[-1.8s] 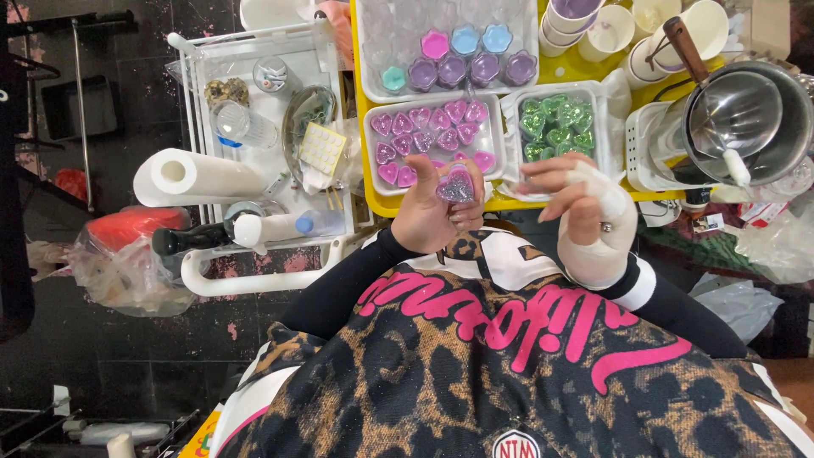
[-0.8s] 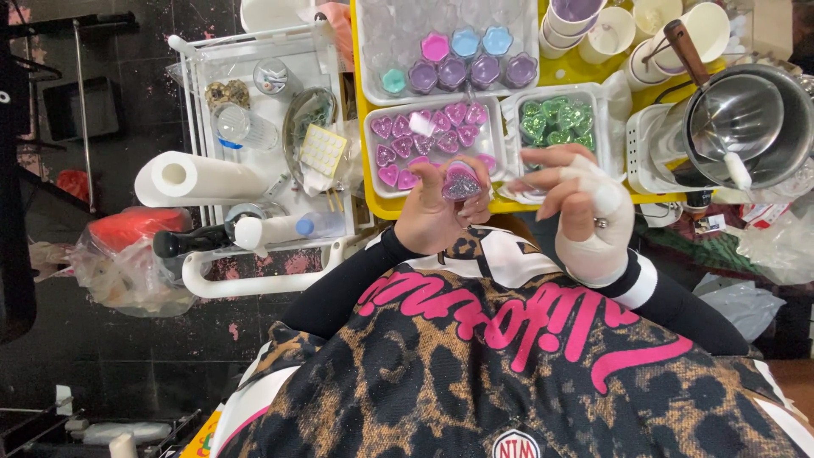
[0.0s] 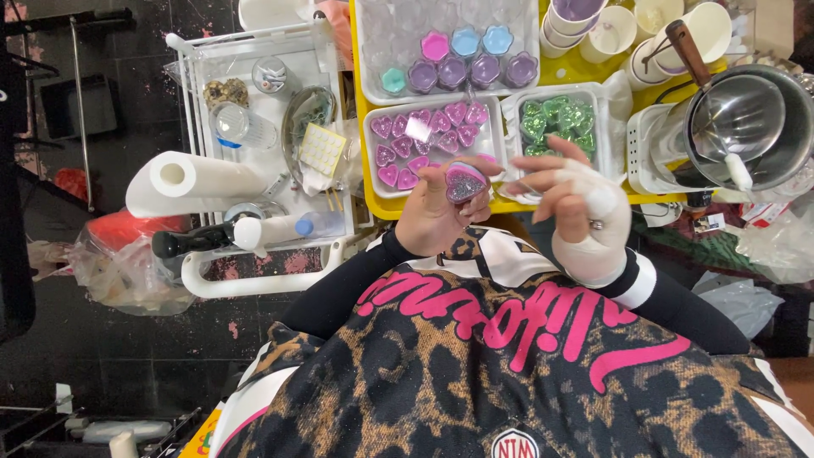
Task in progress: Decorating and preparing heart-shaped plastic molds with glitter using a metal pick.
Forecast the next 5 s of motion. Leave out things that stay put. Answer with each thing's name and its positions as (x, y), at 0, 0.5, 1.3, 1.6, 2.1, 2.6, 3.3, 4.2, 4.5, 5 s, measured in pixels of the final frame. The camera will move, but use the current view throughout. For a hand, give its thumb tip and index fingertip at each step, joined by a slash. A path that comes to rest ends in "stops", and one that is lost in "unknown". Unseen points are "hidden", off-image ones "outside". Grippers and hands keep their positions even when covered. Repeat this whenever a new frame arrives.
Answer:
glittery pink heart mold with blue base: (466, 182) (467, 186) (466, 184) (474, 190) (481, 197) stops
long metal pick: (504, 177) (498, 180) (509, 178) (506, 184) (520, 182) (511, 186) (522, 185) (523, 189) (516, 197) (547, 161)
left hand: (422, 166)/(494, 171) (424, 170)/(494, 171) (420, 170)/(487, 171) (432, 175)/(495, 172) (445, 183)/(507, 179) (443, 176)/(499, 172) (451, 187)/(500, 172) (454, 187)/(507, 165) (456, 188)/(507, 165) (460, 194)/(502, 155)
right hand: (558, 201)/(540, 220) (562, 196)/(544, 215) (565, 196)/(548, 222) (565, 198)/(550, 228) (584, 196)/(568, 230) (575, 194)/(562, 229) (560, 209)/(560, 232) (562, 216)/(567, 236) (554, 213)/(561, 234) (629, 198)/(594, 217)

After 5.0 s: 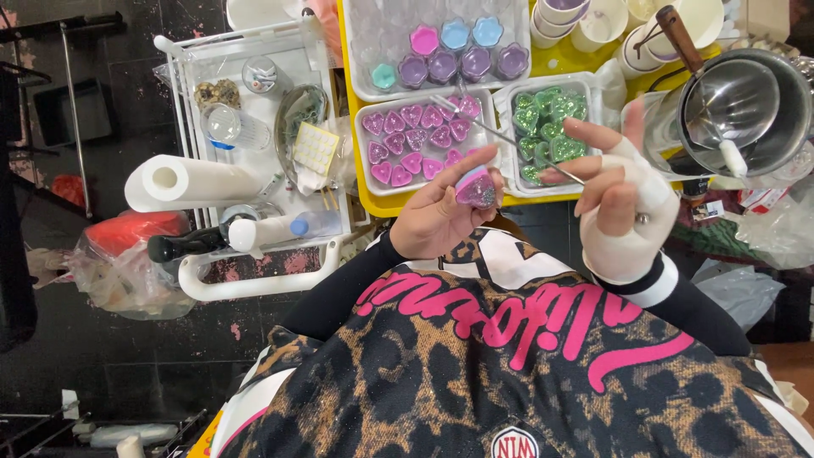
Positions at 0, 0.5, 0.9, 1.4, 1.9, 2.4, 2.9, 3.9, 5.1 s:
glittery pink heart mold with blue base: (476, 188) (473, 191) (471, 190) (449, 181) (447, 170) (455, 163) (459, 162) (465, 141) (481, 166)
small pink heart mold: (478, 152) (478, 152) (478, 152) (478, 152) (478, 152) (527, 138) (527, 138) (473, 173) (443, 235)
long metal pick: (534, 155) (531, 170) (533, 176) (658, 192) (614, 182) (595, 178) (593, 161) hidden (536, 217)
left hand: (450, 191)/(492, 150) (446, 194)/(489, 147) (443, 193)/(484, 149) (419, 186)/(461, 143) (416, 176)/(454, 130) (428, 170)/(459, 126) (432, 169)/(462, 128) (436, 148)/(472, 109) (448, 170)/(503, 142)
right hand: (617, 191)/(584, 210) (591, 192)/(566, 217) (588, 192)/(568, 222) (610, 343)/(632, 278) (506, 161)/(520, 132) (507, 159)/(522, 138) (507, 156)/(517, 150) (480, 191)/(503, 138) (471, 225)/(514, 188)

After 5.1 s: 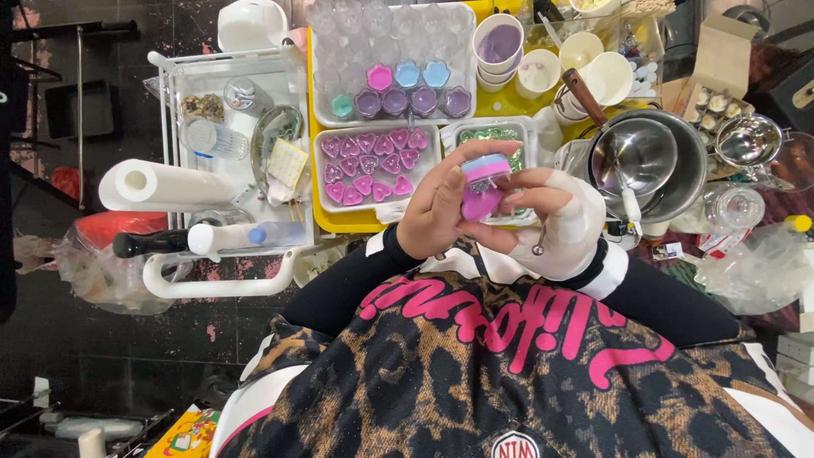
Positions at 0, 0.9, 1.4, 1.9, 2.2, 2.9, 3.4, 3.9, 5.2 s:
glittery pink heart mold with blue base: (486, 172) (487, 190) (481, 197) (470, 192) (462, 180) (461, 175) (456, 175) (455, 176) (448, 179)
small pink heart mold: (480, 202) (471, 217) (472, 221) (466, 216) (456, 211) stops
long metal pick: (542, 229) (563, 150) (558, 147) (630, 186) (632, 131) (534, 224) (504, 216) (512, 228) (500, 221)
left hand: (453, 172)/(509, 150) (452, 184)/(509, 157) (459, 204)/(492, 175) (458, 194)/(483, 177) (452, 185)/(475, 165) (457, 183)/(483, 120) (454, 182)/(475, 119) (451, 183)/(475, 120) (444, 186)/(457, 97)
right hand: (471, 234)/(521, 196) (495, 203)/(505, 168) (487, 215)/(497, 178) (641, 225)/(625, 168) (691, 221)/(638, 189) (551, 302)/(547, 266) (542, 302)/(549, 272) (548, 320)/(554, 281) (543, 314)/(555, 278)

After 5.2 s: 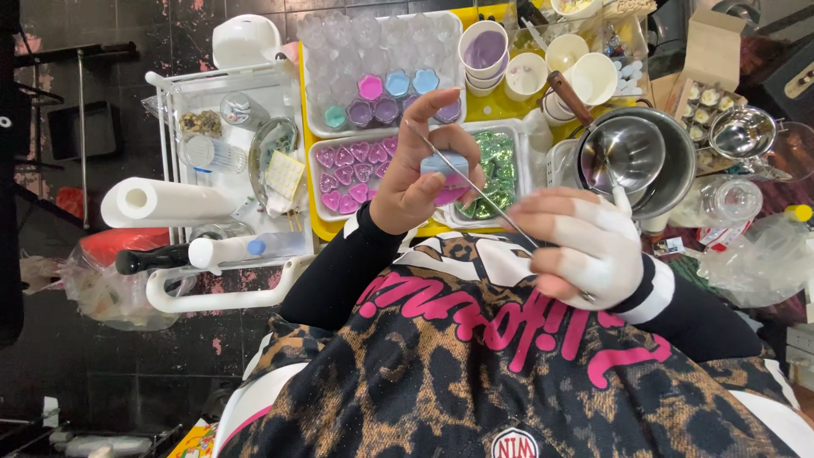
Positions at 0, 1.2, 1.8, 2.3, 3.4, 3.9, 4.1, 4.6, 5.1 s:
glittery pink heart mold with blue base: (444, 170) (447, 180) (467, 188) (463, 189) (461, 191) (467, 197) stops
small pink heart mold: (448, 195) (450, 204) (459, 211) stops
long metal pick: (496, 209) (535, 116) (491, 133) (521, 127) (539, 169) (523, 188) (523, 187) (557, 170) (562, 171)
left hand: (439, 177)/(449, 91) (443, 189)/(442, 89) (442, 193)/(457, 101) (453, 196)/(460, 94) (453, 200)/(449, 83) (459, 201)/(451, 83) stops
right hand: (543, 297)/(554, 263) (526, 252)/(561, 208) (472, 203)/(528, 209) (529, 245)/(558, 205) (664, 176)/(601, 229) (657, 175)/(596, 227) (651, 170)/(590, 226) (648, 173)/(591, 224) (650, 177)/(596, 231)

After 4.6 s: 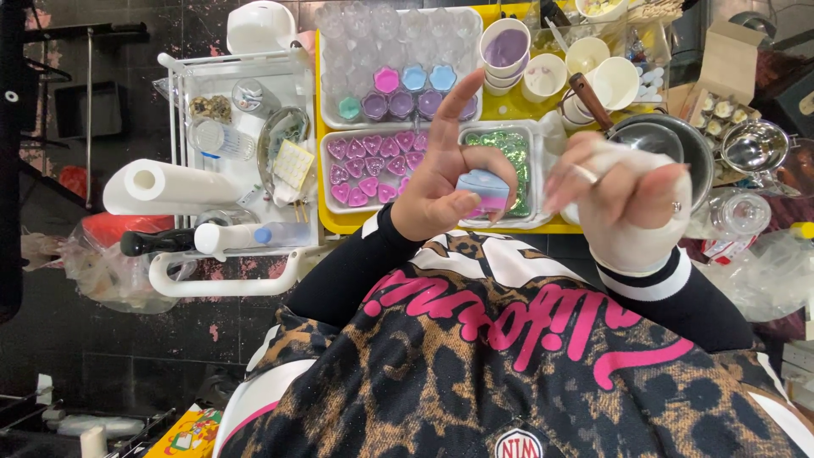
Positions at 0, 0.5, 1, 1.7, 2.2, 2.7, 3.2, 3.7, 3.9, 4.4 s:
long metal pick: (579, 170) (585, 171) (593, 149) (606, 114) (669, 201) (626, 197) (556, 201) (558, 201) (567, 201) (557, 198)
left hand: (475, 199)/(472, 74) (476, 201)/(477, 77) (455, 190)/(470, 74) (468, 186)/(468, 71) (481, 198)/(475, 65) (484, 207)/(456, 71) (478, 211)/(453, 74) (477, 211)/(453, 72) (478, 215)/(457, 80) (478, 218)/(458, 84)
right hand: (674, 178)/(609, 227) (678, 181)/(613, 234) (742, 254)/(653, 198) (498, 206)/(499, 163) (714, 280)/(644, 178) (793, 238)/(651, 234) (707, 229)/(616, 235) (638, 255)/(595, 242) (628, 248)/(593, 248) (604, 239)/(584, 245)

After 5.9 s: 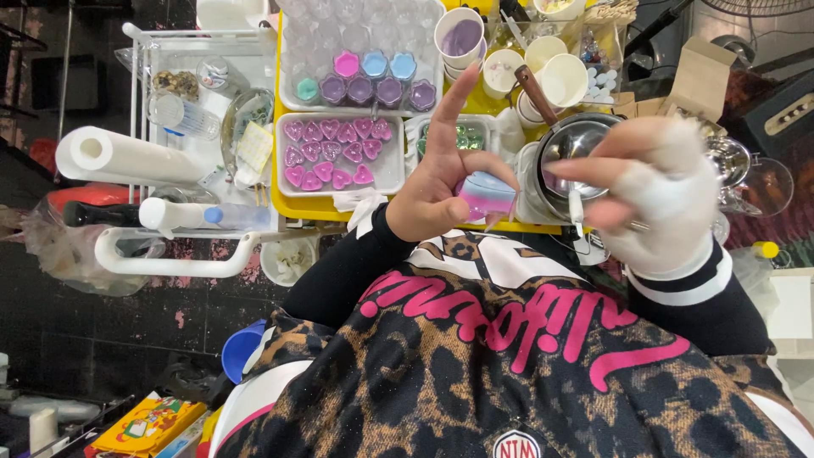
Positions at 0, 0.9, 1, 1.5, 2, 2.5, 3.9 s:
glittery pink heart mold with blue base: (487, 195) (531, 156) (532, 168) (534, 201) (535, 196) (519, 175) (523, 170)
small pink heart mold: (473, 212) (487, 197) (489, 192) (494, 200) (495, 199) (480, 182) (485, 183)
long metal pick: hidden (623, 190) (624, 201) (631, 178) (726, 185) (667, 262) (635, 258)
left hand: (458, 213)/(459, 73) (517, 230)/(505, 103) (521, 224)/(523, 123) (532, 230)/(553, 170) (533, 225)/(546, 169) (525, 199)/(509, 147) (527, 192)/(512, 140)
right hand: (560, 206)/(563, 168) (546, 168)/(569, 160) (544, 178)/(568, 168) (559, 216)/(579, 196) outside/(729, 213) (770, 280)/(775, 294) (699, 274)/(652, 263)

